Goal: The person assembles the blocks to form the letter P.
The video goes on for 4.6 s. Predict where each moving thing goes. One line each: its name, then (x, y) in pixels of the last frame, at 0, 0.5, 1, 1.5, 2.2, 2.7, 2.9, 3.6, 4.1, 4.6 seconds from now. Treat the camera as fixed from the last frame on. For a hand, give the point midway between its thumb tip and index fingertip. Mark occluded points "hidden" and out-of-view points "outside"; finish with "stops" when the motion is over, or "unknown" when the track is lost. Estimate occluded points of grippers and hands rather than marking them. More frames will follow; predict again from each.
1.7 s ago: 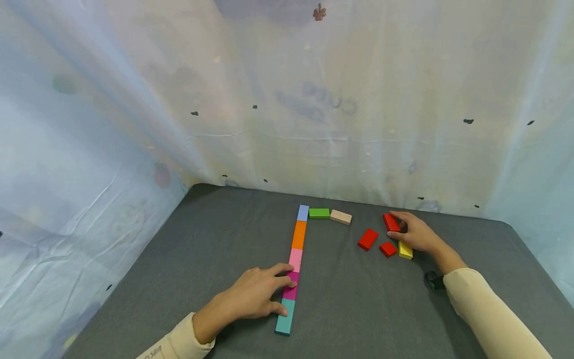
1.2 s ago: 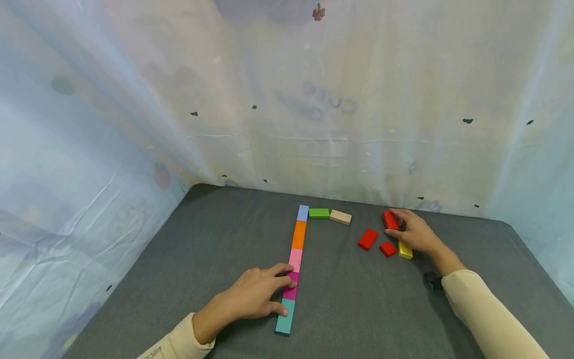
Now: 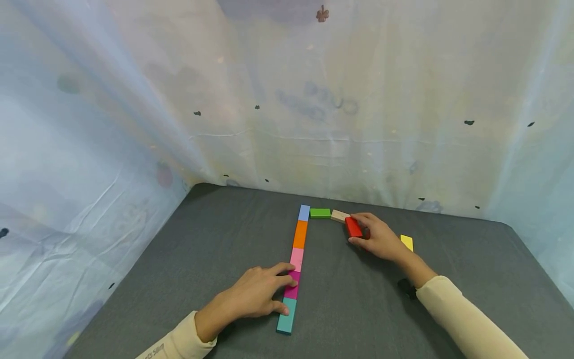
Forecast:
right hand: (347, 228) (351, 230) (354, 232) (349, 236) (352, 235) (354, 233) (354, 233) (355, 233) stops

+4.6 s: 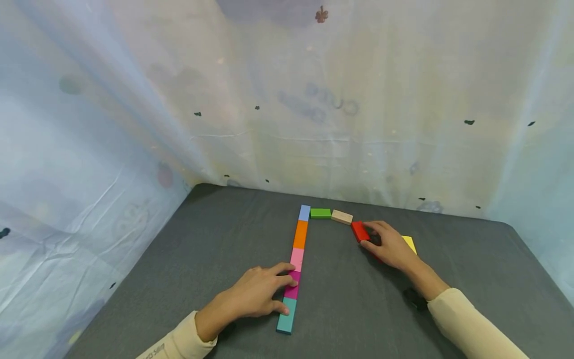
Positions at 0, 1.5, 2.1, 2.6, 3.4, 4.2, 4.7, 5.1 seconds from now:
long red block: hidden (379, 250) (378, 249) (380, 247) (362, 246) (337, 245) (323, 245) (317, 246)
right hand: (360, 233) (379, 249) (379, 249) (381, 248) (362, 249) (336, 247) (322, 248) (316, 250)

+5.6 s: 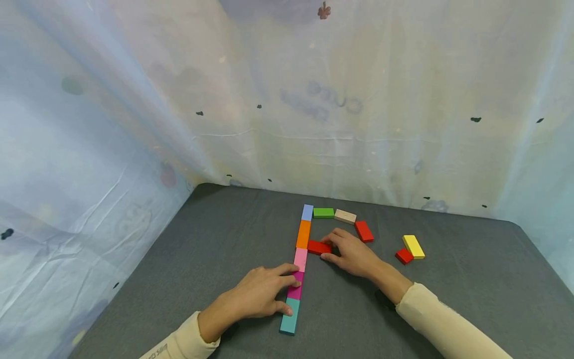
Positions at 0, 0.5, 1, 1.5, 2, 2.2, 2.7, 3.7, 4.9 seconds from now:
small red block: (404, 256) (404, 256) (404, 256) (404, 256) (404, 256) (404, 256) (404, 257) (402, 256) (391, 254)
right hand: (318, 251) (318, 252) (319, 251) (341, 254) (384, 257) (395, 259) (398, 260) (400, 258) (388, 255)

